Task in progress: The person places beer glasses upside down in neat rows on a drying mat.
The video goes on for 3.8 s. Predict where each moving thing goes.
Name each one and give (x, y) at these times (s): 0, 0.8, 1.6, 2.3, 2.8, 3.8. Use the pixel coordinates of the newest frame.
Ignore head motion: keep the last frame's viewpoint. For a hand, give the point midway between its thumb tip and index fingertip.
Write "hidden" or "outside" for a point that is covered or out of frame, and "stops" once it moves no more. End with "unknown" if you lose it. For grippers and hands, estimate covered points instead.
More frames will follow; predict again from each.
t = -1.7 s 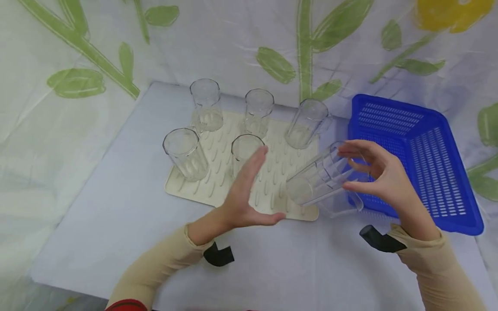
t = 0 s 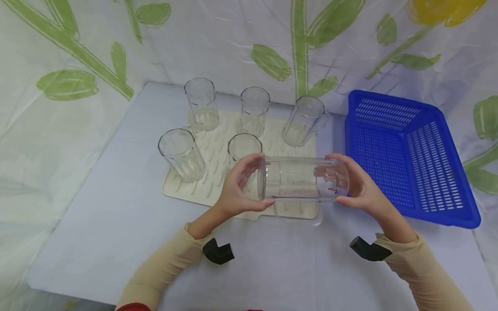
clear glass beer mug with handle: (302, 179) (292, 176) (304, 181) (306, 181) (307, 174) hidden
left hand: (264, 177) (272, 163) (302, 170) (308, 172) (309, 166) unknown
right hand: (326, 175) (307, 189) (302, 191) (300, 190) (302, 179) unknown

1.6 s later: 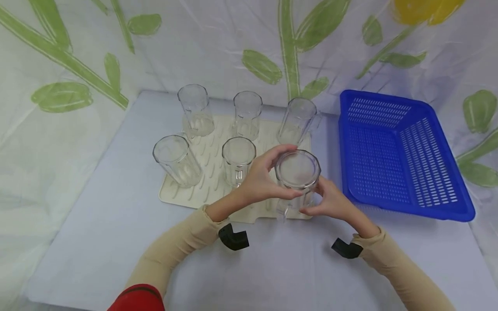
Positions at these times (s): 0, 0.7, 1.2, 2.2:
right hand: (297, 191) (295, 190) (296, 179) unknown

